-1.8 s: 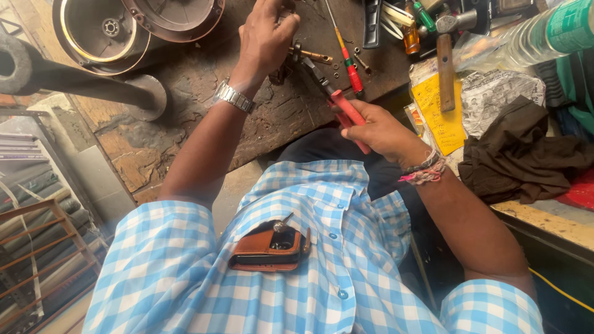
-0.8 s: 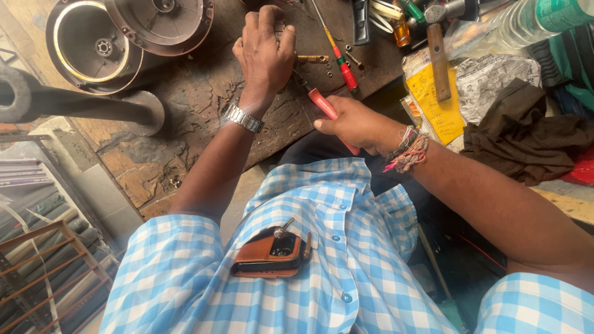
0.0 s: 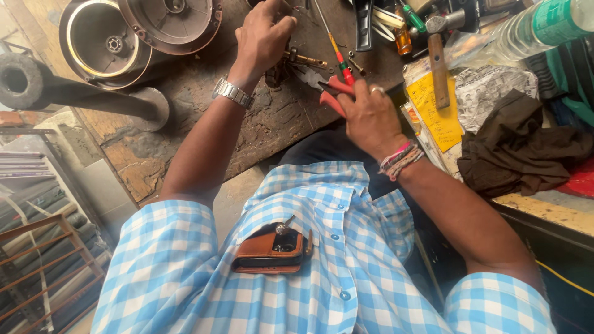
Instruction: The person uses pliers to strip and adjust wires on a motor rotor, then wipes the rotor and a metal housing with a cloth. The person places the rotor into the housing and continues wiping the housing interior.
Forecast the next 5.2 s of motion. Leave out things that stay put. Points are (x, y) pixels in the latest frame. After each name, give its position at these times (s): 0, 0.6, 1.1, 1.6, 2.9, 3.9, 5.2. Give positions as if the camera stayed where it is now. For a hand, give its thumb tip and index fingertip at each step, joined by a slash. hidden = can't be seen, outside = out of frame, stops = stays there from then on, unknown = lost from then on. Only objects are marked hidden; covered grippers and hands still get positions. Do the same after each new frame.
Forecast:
red-handled pliers: (329, 90) (318, 104) (324, 101) (315, 97) (320, 91) (317, 99) (318, 99)
left hand: (290, 20)/(286, 14) (284, 22)/(282, 11) (283, 25)/(280, 10) (285, 25)/(283, 12) (293, 33)/(290, 22) (287, 25)/(284, 13) (291, 28)/(287, 17)
right hand: (348, 108)/(347, 104) (332, 134)/(324, 115) (341, 133)/(329, 109) (329, 130)/(318, 110) (340, 100)/(336, 94) (333, 133)/(323, 106) (340, 126)/(322, 105)

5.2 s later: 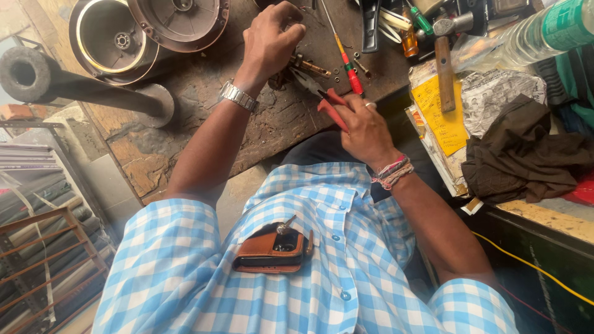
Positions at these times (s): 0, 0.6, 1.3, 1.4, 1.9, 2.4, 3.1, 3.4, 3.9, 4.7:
red-handled pliers: (326, 98) (326, 102) (319, 97) (319, 96) (316, 99) (326, 98) (322, 91) (322, 94) (317, 94) (322, 131)
left hand: (300, 27)/(296, 16) (289, 15)/(285, 9) (291, 20)/(287, 10) (290, 21)/(286, 9) (288, 24)/(284, 12) (288, 23)/(284, 13) (289, 24)/(286, 14) (289, 24)/(285, 12) (290, 24)/(287, 14) (291, 13)/(288, 9)
right hand: (347, 126)/(330, 105) (332, 142)/(329, 114) (332, 131)/(326, 118) (331, 133)/(328, 121) (333, 130)/(333, 122) (346, 129)/(342, 118) (336, 125)/(326, 108) (331, 127)/(318, 111) (334, 123)/(326, 112) (341, 144)/(334, 133)

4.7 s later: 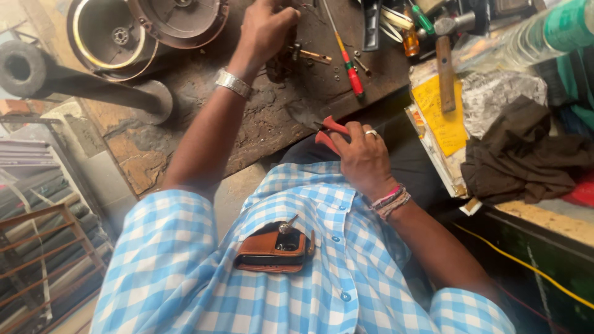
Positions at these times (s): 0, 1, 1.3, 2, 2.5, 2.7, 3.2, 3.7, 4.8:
red-handled pliers: (323, 130) (317, 124) (344, 102) (317, 99) (323, 105) (322, 101) (321, 105) (325, 107) (321, 97)
left hand: (292, 10)/(290, 6) (294, 18)/(292, 7) stops
right hand: (342, 144)/(335, 132) (342, 152)/(317, 126) (355, 142)/(348, 107) (333, 131)/(327, 112) (340, 138)/(332, 112) (341, 130)/(328, 101) (331, 134)/(327, 109) (342, 133)/(334, 111) (332, 133)/(323, 108)

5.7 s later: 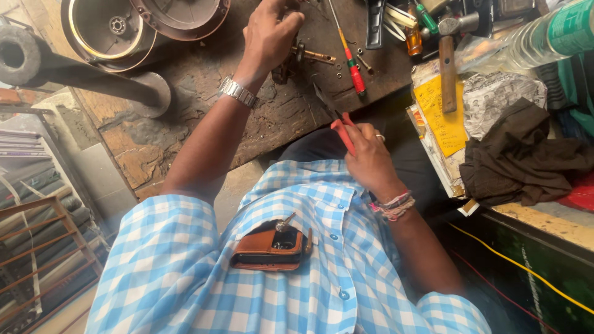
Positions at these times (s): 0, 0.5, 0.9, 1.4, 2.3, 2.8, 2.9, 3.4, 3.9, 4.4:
red-handled pliers: (338, 121) (295, 104) stops
short scrap of wire: hidden hidden hidden hidden hidden hidden hidden hidden (345, 88) (333, 61)
left hand: (296, 16)/(294, 2) (298, 12)/(293, 5) (295, 13)/(294, 0) (295, 14)/(293, 2) (296, 14)/(292, 2) (295, 15)/(292, 6) (295, 16)/(291, 5) (294, 15)/(291, 2) (297, 11)/outside (293, 20)/(284, 17)
right hand: (353, 153)/(342, 122) (314, 127)/(302, 105) (320, 54)/(321, 39) (304, 57)/(306, 50) (322, 91)/(325, 90) (297, 96)/(300, 54) (295, 91)/(302, 63) (290, 100)/(295, 95) (294, 108)/(304, 106) (340, 68)/(345, 67)

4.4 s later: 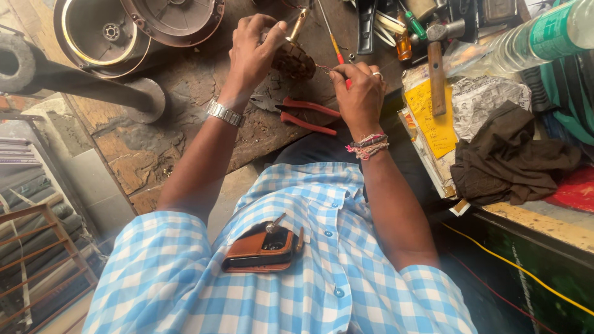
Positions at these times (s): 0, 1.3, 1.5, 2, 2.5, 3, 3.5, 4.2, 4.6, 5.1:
motor rotor with shaft: (288, 56) (288, 58) (277, 55) stops
dark brown wiping cloth: (513, 151) (367, 32) (359, 37) (358, 43) (358, 33) (352, 40) (357, 43) (354, 46) (368, 29) (426, 26)
short scrap of wire: (323, 67) (300, 97) stops
left hand: (283, 27)/(275, 24) (275, 16)/(276, 2) (265, 4)/outside (268, 10)/(275, 12) (271, 6)/(279, 9) (268, 8)/(279, 8) (271, 11)/(281, 12) (266, 11)/(276, 8) (262, 11)/(274, 10) (260, 9)/(270, 11)
right hand: (331, 74)/(335, 72) (356, 53)/(345, 37) (303, 51)/(295, 38) (301, 52)/(297, 42) (332, 51)/(325, 50) (322, 63)/(327, 54) (317, 59)/(330, 58) (295, 55)/(303, 53) outside/(385, 5) (381, 72)/(398, 55)

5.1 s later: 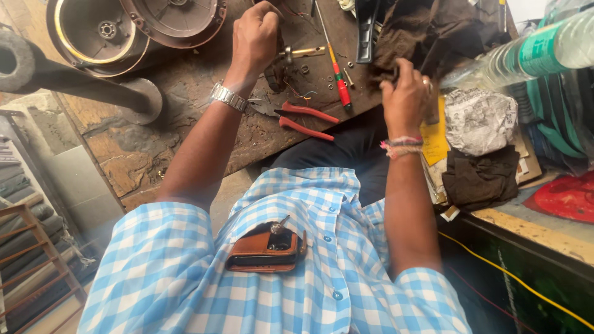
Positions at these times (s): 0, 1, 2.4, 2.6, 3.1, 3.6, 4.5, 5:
dark brown wiping cloth: (427, 39) (358, 31) (351, 30) (349, 30) (343, 32) (346, 32) (342, 37) (343, 38)
right hand: (382, 81)/(399, 65) (312, 68)/(305, 55) (315, 67)/(318, 64) (303, 60)/(300, 56) (303, 69)/(305, 59) (311, 68)/(310, 58) (299, 72)/(302, 63) (296, 51)/(297, 54)

